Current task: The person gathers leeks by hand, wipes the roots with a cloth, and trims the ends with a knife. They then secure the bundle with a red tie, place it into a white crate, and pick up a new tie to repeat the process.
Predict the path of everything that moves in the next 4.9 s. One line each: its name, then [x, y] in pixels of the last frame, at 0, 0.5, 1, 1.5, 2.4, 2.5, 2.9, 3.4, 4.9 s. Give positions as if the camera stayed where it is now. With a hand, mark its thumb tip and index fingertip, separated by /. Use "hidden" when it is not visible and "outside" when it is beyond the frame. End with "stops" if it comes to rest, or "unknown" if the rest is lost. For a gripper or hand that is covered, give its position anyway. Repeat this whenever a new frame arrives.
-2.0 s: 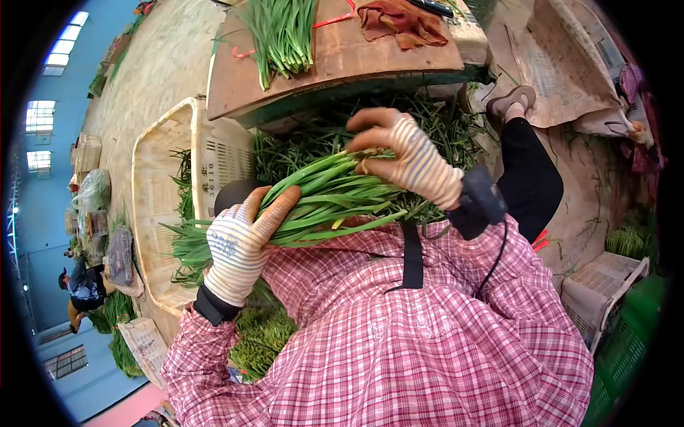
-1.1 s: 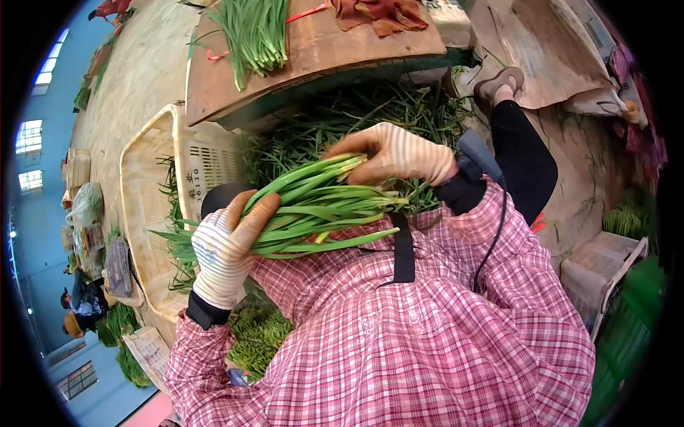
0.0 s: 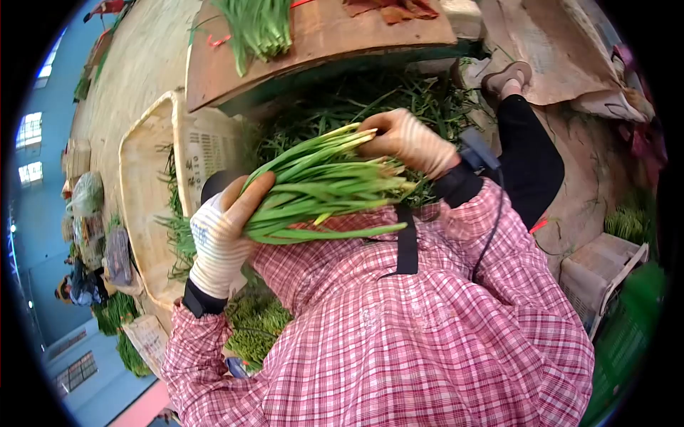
bunch of green leeks: [299, 194] [291, 180] [302, 184] [315, 186] [299, 181] [298, 182] [304, 181] [305, 185] [302, 197]
left hand: [278, 217]/[274, 171] [254, 204]/[262, 158] [293, 231]/[292, 198] [309, 232]/[310, 201] [293, 236]/[292, 204] [297, 233]/[294, 202] [299, 232]/[298, 206] [299, 234]/[296, 209] [289, 232]/[277, 173]
right hand: [362, 151]/[355, 141] [395, 145]/[382, 122] [398, 129]/[395, 120] [362, 141]/[367, 134] [374, 118]/[376, 108] [357, 146]/[362, 136] [358, 133]/[349, 114] [426, 91]/[422, 84] [333, 147]/[331, 133]

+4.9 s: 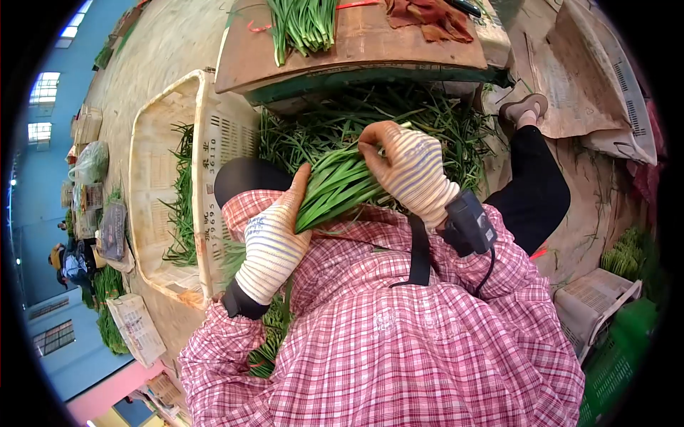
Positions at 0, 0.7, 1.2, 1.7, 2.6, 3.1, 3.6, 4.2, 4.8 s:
bunch of green leeks: [326, 192] [312, 181] [320, 177] [326, 182] [325, 188] [323, 190] [300, 190] [347, 190] [330, 200]
left hand: [306, 226]/[306, 165] [298, 232]/[301, 203] [308, 229]/[305, 195] [311, 237]/[312, 205] [312, 240]/[312, 210] [310, 244]/[309, 212] [294, 233]/[293, 210] [331, 242]/[324, 180] [284, 192]/[355, 174]
right hand: [366, 147]/[367, 134] [426, 118]/[422, 110] [391, 162]/[384, 147] [409, 144]/[400, 135] [465, 95]/[457, 108] [408, 109]/[404, 117] [377, 116]/[372, 105] [382, 108]/[367, 107] [389, 72]/[379, 53]

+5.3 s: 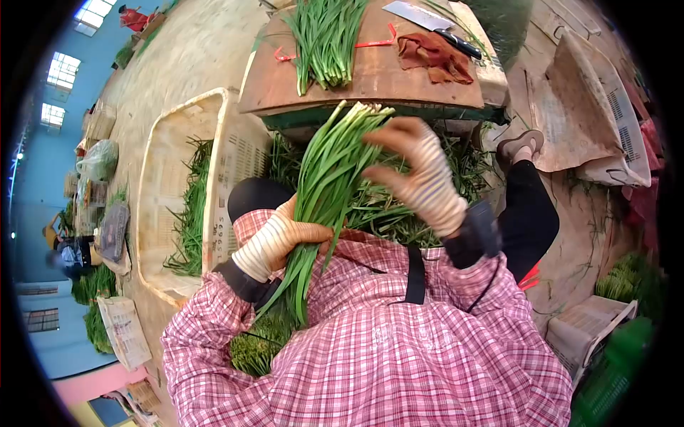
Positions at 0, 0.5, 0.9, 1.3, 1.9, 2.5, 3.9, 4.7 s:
bunch of green leeks: [321, 192] [334, 196] [337, 215] [326, 210] [327, 209] [312, 201] [346, 119] [301, 176]
reddish-brown cloth: [434, 57] [434, 57] [434, 57] [434, 57] [434, 57] [434, 57] hidden [431, 42]
left hand: [332, 236]/[338, 203] [335, 246]/[339, 204] [334, 258]/[344, 212] [325, 248]/[334, 212] [333, 247]/[339, 203] [311, 248]/[313, 214] [357, 64]/outside [310, 208]/[322, 165]
right hand: [371, 166]/[375, 140] [388, 141]/[390, 128] [402, 157]/[394, 148] [398, 173]/[400, 161] [365, 189]/[355, 174] [438, 149]/[440, 133] outside [437, 52]/[433, 37]

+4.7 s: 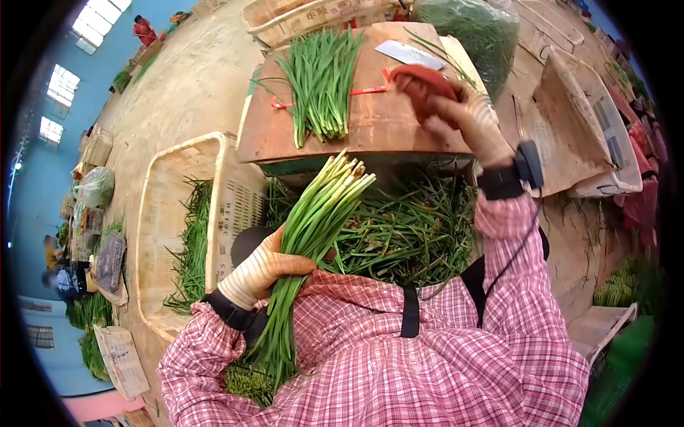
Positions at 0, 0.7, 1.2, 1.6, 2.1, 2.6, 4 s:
bunch of green leeks: [305, 235] [339, 269] [319, 286] [300, 265] [308, 259] [301, 278] [324, 278]
reddish-brown cloth: [422, 91] [384, 207] [414, 201] [412, 203] [391, 190] [384, 198] [362, 190]
left hand: [315, 265]/[323, 223] [343, 299]/[349, 240] [317, 302]/[337, 255] [294, 288]/[327, 258] [293, 277]/[336, 251] [302, 302]/[306, 251] [331, 302]/[332, 274]
right hand: [428, 104]/[424, 86] [389, 220]/[379, 202] [412, 219]/[395, 210] [410, 215]/[398, 203] [395, 208]/[384, 195] [385, 222]/[376, 204] [378, 221]/[370, 198]

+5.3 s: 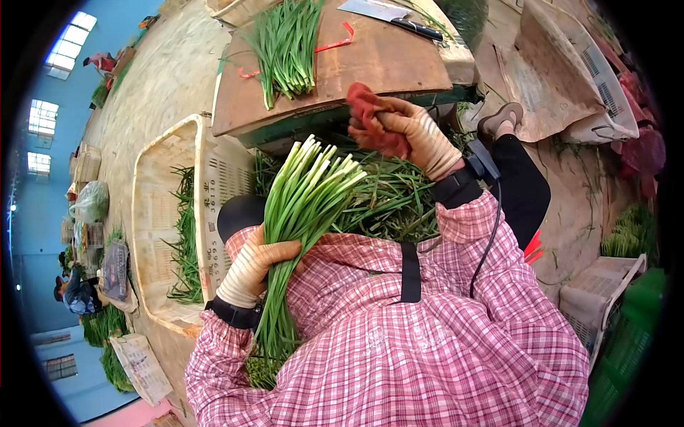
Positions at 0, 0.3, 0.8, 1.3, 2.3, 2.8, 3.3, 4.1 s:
bunch of green leeks: [294, 224] [299, 220] [275, 131] [389, 64] [319, 107] outside [250, 69] [244, 115]
reddish-brown cloth: [374, 120] [340, 122] [387, 52] stops
left hand: [300, 243]/[304, 219] [304, 241]/[308, 212] [277, 142]/[293, 134] [294, 53]/[303, 44] [363, 162]/[364, 116] [372, 52]/outside [281, 64]/[280, 46] [265, 111]/[291, 95]
right hand: [367, 127]/[354, 113] [345, 114]/[335, 108] [375, 78]/[343, 61] outside [450, 126]/[417, 49] [311, 13]/outside [306, 18]/[307, 12] [312, 112]/[308, 95]

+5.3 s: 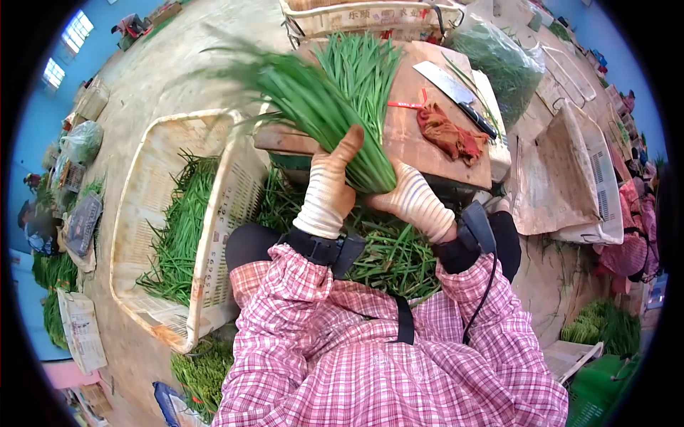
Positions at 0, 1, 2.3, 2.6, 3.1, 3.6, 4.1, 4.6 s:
bunch of green leeks: [315, 110] [343, 137] [357, 140] [346, 132] [406, 53] [446, 90] [388, 84] [389, 85]
left hand: [350, 132]/[357, 126] [380, 167]/[382, 160] [376, 165]/[382, 164] [378, 172]/[386, 166] [438, 129]/[432, 106] [477, 134]/[474, 124] [371, 45]/[348, 40] [397, 110]/[402, 106]
right hand: [363, 198]/[372, 165] [378, 199]/[398, 163] [406, 195]/[403, 188] [382, 200]/[391, 173] [430, 132]/[433, 99] [441, 166]/[461, 131] [388, 122]/[391, 117] [389, 111]/[391, 114]

